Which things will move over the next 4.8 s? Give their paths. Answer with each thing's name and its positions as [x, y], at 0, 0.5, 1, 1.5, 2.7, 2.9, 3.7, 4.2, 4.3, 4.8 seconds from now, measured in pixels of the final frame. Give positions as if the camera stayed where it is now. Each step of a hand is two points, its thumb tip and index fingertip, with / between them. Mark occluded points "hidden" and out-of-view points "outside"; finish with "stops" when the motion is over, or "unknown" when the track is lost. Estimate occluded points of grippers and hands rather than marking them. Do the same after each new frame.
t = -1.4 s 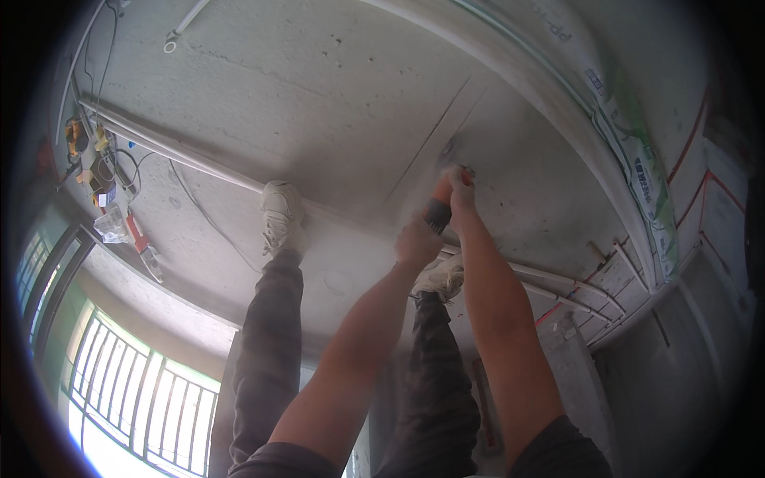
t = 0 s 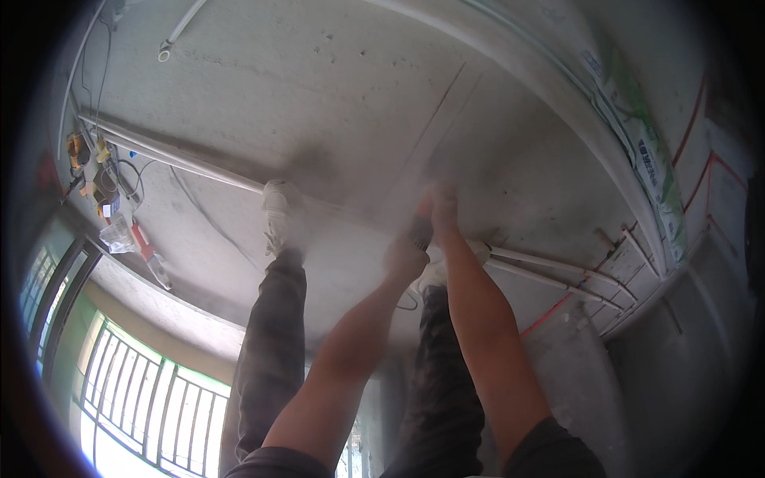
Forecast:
orange and black angle grinder: [424, 213] [452, 177] [450, 179] [453, 173] [459, 167] [457, 165] [447, 172] [472, 152] stops
left hand: [422, 254]/[413, 233] [446, 222]/[431, 200] [443, 224]/[430, 204] [449, 218]/[436, 197] [455, 212]/[440, 194] [454, 212]/[439, 194] [440, 217]/[430, 202] [464, 196]/[452, 181] stops
right hand: [435, 183]/[432, 188] [463, 144]/[454, 152] [455, 149]/[453, 154] [463, 140]/[458, 149] [469, 133]/[473, 144] [468, 133]/[472, 144] [458, 141]/[452, 148] [482, 119]/[475, 127] stops

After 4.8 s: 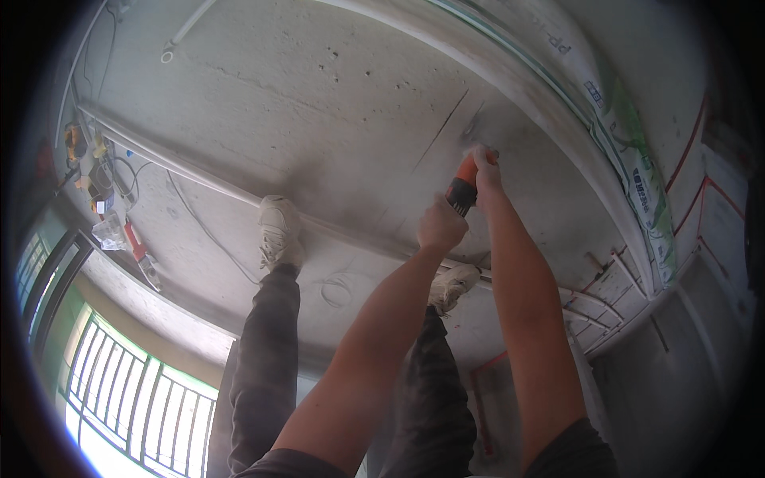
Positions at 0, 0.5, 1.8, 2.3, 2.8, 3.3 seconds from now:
orange and black angle grinder: [466, 176] [467, 177] [473, 162] [445, 198] [450, 262] [387, 305]
left hand: [455, 219]/[444, 206] [459, 219]/[447, 204] [464, 205]/[454, 186] [443, 245]/[425, 222] [433, 330]/[424, 285] [358, 373]/[356, 337]
right hand: [477, 145]/[471, 153] [477, 146]/[473, 155] [484, 128]/[478, 139] [459, 170]/[454, 175] [472, 234]/[455, 234] [424, 280]/[406, 264]

